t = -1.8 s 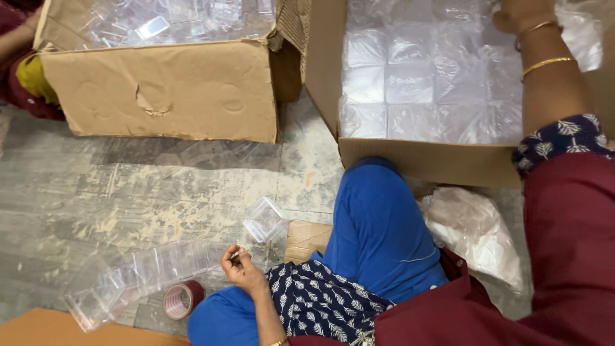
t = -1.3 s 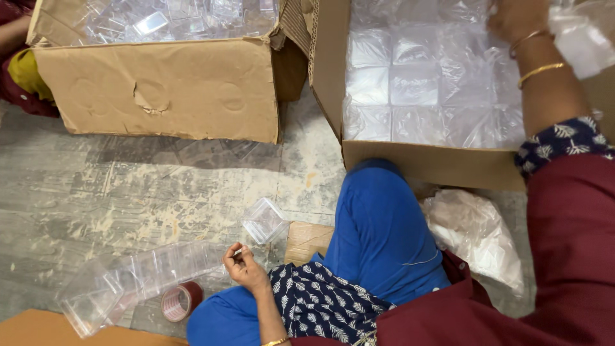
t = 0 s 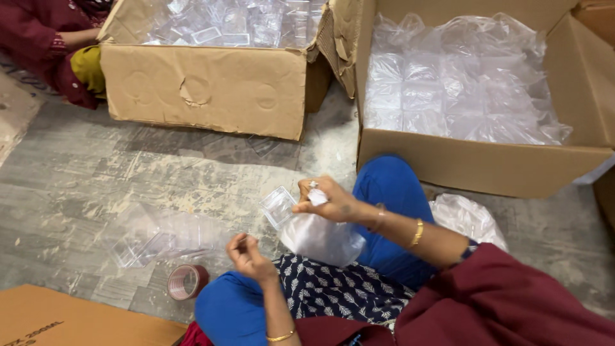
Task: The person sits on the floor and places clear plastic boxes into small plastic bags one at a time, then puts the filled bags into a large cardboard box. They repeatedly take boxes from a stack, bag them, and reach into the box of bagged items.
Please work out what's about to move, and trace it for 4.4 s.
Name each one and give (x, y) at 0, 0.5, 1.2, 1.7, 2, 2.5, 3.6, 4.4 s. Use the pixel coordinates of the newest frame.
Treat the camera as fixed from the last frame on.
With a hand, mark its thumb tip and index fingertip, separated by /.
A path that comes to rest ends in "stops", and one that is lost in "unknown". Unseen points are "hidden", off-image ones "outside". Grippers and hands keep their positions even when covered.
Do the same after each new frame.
bunch of thin plastic bags: (322, 235) (319, 253) (318, 254) (319, 253) (319, 253) (318, 250) (319, 250) (319, 245)
left hand: (251, 238)/(245, 234) (283, 230)/(282, 230) (284, 231)/(281, 230) (279, 230)/(280, 232) (281, 230)/(282, 232) (286, 229)/(286, 231) (287, 234)/(283, 231) (283, 230)/(287, 230)
right hand: (295, 214)/(312, 208) (289, 220)/(285, 216) (291, 218)/(288, 218) (292, 216)/(292, 219) (291, 222)/(291, 219) (291, 219)/(293, 220) (294, 224)/(292, 220) (294, 215)/(294, 214)

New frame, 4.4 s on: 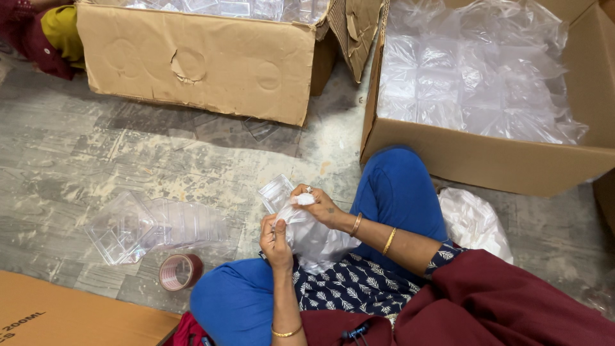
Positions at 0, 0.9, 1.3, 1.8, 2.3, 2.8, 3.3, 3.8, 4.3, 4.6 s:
left hand: (282, 220)/(286, 220) (277, 224)/(272, 216) (278, 223)/(272, 217) (280, 223)/(278, 221) (278, 220)/(279, 221) (282, 222)/(283, 221) (272, 226)/(259, 221) (272, 215)/(263, 213) (267, 210)/(265, 210) (264, 213)/(263, 212)
right hand: (293, 205)/(293, 203) (297, 203)/(294, 198) (295, 199)/(293, 199) (303, 194)/(302, 192) (300, 196)/(304, 197) (299, 203)/(303, 209) (303, 194)/(310, 197) (303, 195)/(304, 192) (299, 191)/(296, 190) (299, 192)/(299, 197)

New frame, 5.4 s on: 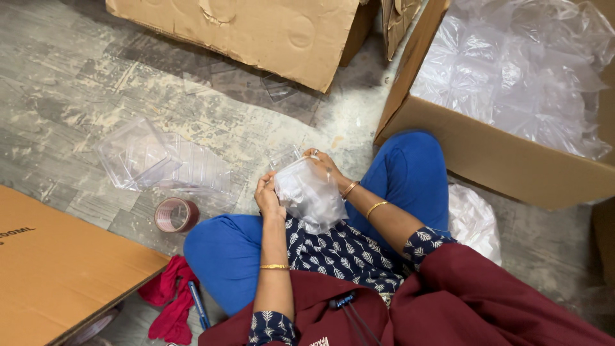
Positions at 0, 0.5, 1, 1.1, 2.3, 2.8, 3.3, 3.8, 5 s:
clear plastic box: (296, 181) (295, 181) (302, 186) (302, 186) (310, 170) (573, 106) (566, 120) (587, 129) (587, 145)
bunch of thin plastic bags: (325, 203) (322, 205) (324, 195) (325, 196) (362, 188) outside outside hidden (428, 127)
small clear plastic bag: (304, 190) (304, 190) (308, 191) (308, 191) (317, 172) (573, 106) (567, 116) (588, 120) (596, 143)
left hand: (272, 173)/(273, 167) (267, 173)/(260, 162) (271, 172)/(280, 168) (276, 172)/(285, 170) (256, 180)/(253, 177) (258, 179)/(251, 176) (258, 181)/(251, 177) (257, 182)/(250, 178) (276, 177)/(272, 170)
right hand: (299, 155)/(297, 155) (300, 157)/(291, 155) (302, 156)/(301, 153) (303, 156)/(303, 154) (340, 172)/(335, 150) (593, 86)/(606, 84) (544, 125)/(594, 111) (568, 118)/outside (432, 109)/(437, 102)

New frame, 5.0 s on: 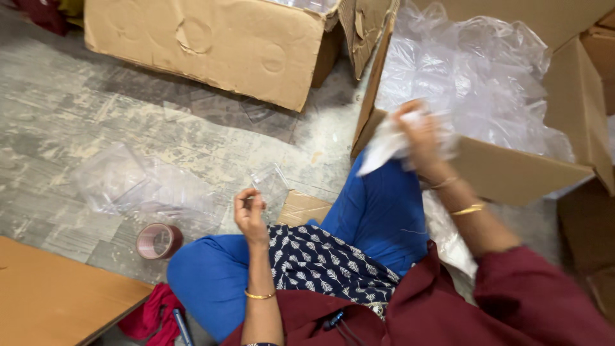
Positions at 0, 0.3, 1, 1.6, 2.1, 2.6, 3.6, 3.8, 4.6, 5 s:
bunch of thin plastic bags: (399, 139) (290, 194) (294, 202) stops
left hand: (258, 196)/(253, 190) (287, 201)/(280, 191) (271, 197)/(269, 196) (275, 199)/(267, 195) (278, 199)/(272, 191) (278, 199)/(273, 196) (276, 194)/(274, 197) (286, 197)/(281, 198) (277, 194)/(277, 197) (280, 196)/(276, 192)
right hand: (400, 122)/(404, 115) (276, 178)/(278, 174) (285, 186)/(286, 185) (283, 190)/(281, 190) (282, 192)/(281, 191) (285, 189)/(285, 190) (288, 189)/(283, 186) (289, 191)/(286, 192) (284, 190)/(285, 191) (285, 191)/(283, 185)

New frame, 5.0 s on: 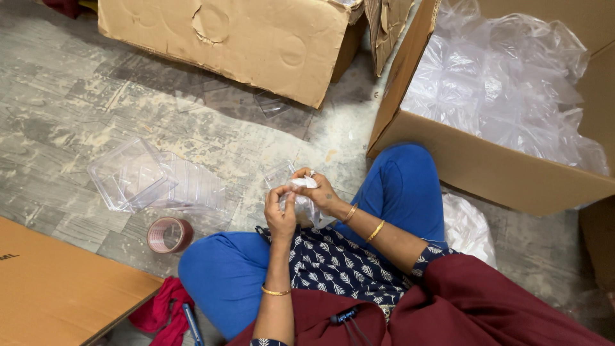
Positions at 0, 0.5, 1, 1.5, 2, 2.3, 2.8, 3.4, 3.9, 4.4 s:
clear plastic box: (282, 178) (282, 178) (282, 178) (282, 178) (282, 178) (282, 178) (285, 181) (284, 174) (289, 197) (304, 204)
bunch of thin plastic bags: (307, 204) (307, 203) (306, 201) (315, 208) (317, 210) (316, 213) (315, 211) (315, 207) stops
small clear plastic bag: hidden hidden hidden (296, 202) (300, 219) (301, 220) (301, 214) (297, 208) (298, 213) (308, 211)
left hand: (291, 194)/(287, 190) (295, 196)/(293, 197) (293, 194)/(290, 189) (262, 191)/(267, 195) (266, 199)/(258, 193) (272, 198)/(273, 197) (272, 194)/(269, 186) (269, 181)/(266, 179) (265, 188)/(259, 186) (287, 187)/(295, 185)
right hand: (295, 189)/(294, 182) (296, 183)/(296, 190) (297, 179)/(297, 178) (302, 170)/(301, 178) (306, 180)/(306, 174) (304, 191)/(305, 187) (307, 188)/(303, 173) (302, 169)/(297, 169) (293, 179)/(295, 184) (292, 162)/(293, 167)

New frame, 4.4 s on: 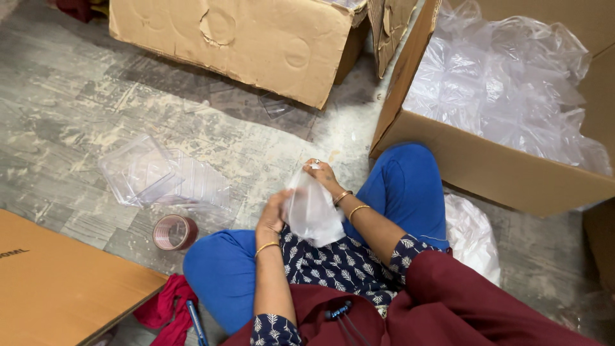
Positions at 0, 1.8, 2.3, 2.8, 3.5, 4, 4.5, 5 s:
clear plastic box: (307, 202) (603, 110) hidden hidden hidden hidden hidden hidden
bunch of thin plastic bags: (323, 208) outside outside outside (467, 123) (311, 200) stops
small clear plastic bag: (311, 210) (600, 125) (585, 122) (573, 120) (582, 114) (582, 114) hidden hidden
left hand: (290, 187)/(299, 185) (244, 196)/(228, 188) (243, 200)/(231, 192) (247, 198)/(234, 191) (216, 204)/(196, 208) (214, 190)/(172, 213) (224, 183)/(178, 209) (191, 217)/(170, 225)
right hand: (296, 162)/(297, 167) (581, 103)/(614, 96) unknown

